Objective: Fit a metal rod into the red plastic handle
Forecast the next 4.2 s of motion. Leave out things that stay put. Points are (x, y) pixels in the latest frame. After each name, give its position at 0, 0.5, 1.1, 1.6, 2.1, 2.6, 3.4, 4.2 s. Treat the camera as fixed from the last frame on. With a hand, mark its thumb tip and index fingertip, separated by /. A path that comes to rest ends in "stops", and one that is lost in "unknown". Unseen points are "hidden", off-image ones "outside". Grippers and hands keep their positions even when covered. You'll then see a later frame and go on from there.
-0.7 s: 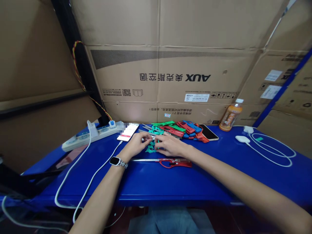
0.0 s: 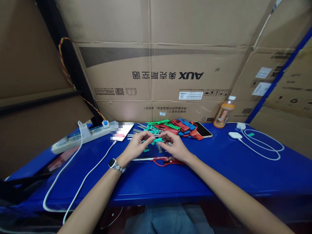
small green plastic trigger: (157, 140) (158, 141) (162, 159) (161, 159) (163, 159) (164, 158) (165, 156) (165, 156)
left hand: (155, 138)/(154, 141) (157, 143)/(161, 143) (160, 157)/(161, 159) (158, 158)/(161, 161) (160, 158)/(163, 160) (162, 159)/(161, 159) (162, 161)/(161, 161) (162, 161)/(161, 162)
right hand: (157, 144)/(158, 139) (158, 143)/(160, 149) (172, 166)/(168, 166) (172, 164)/(169, 166) (172, 164)/(170, 166) (162, 161)/(164, 157) (165, 158)/(164, 156) (166, 158)/(165, 156)

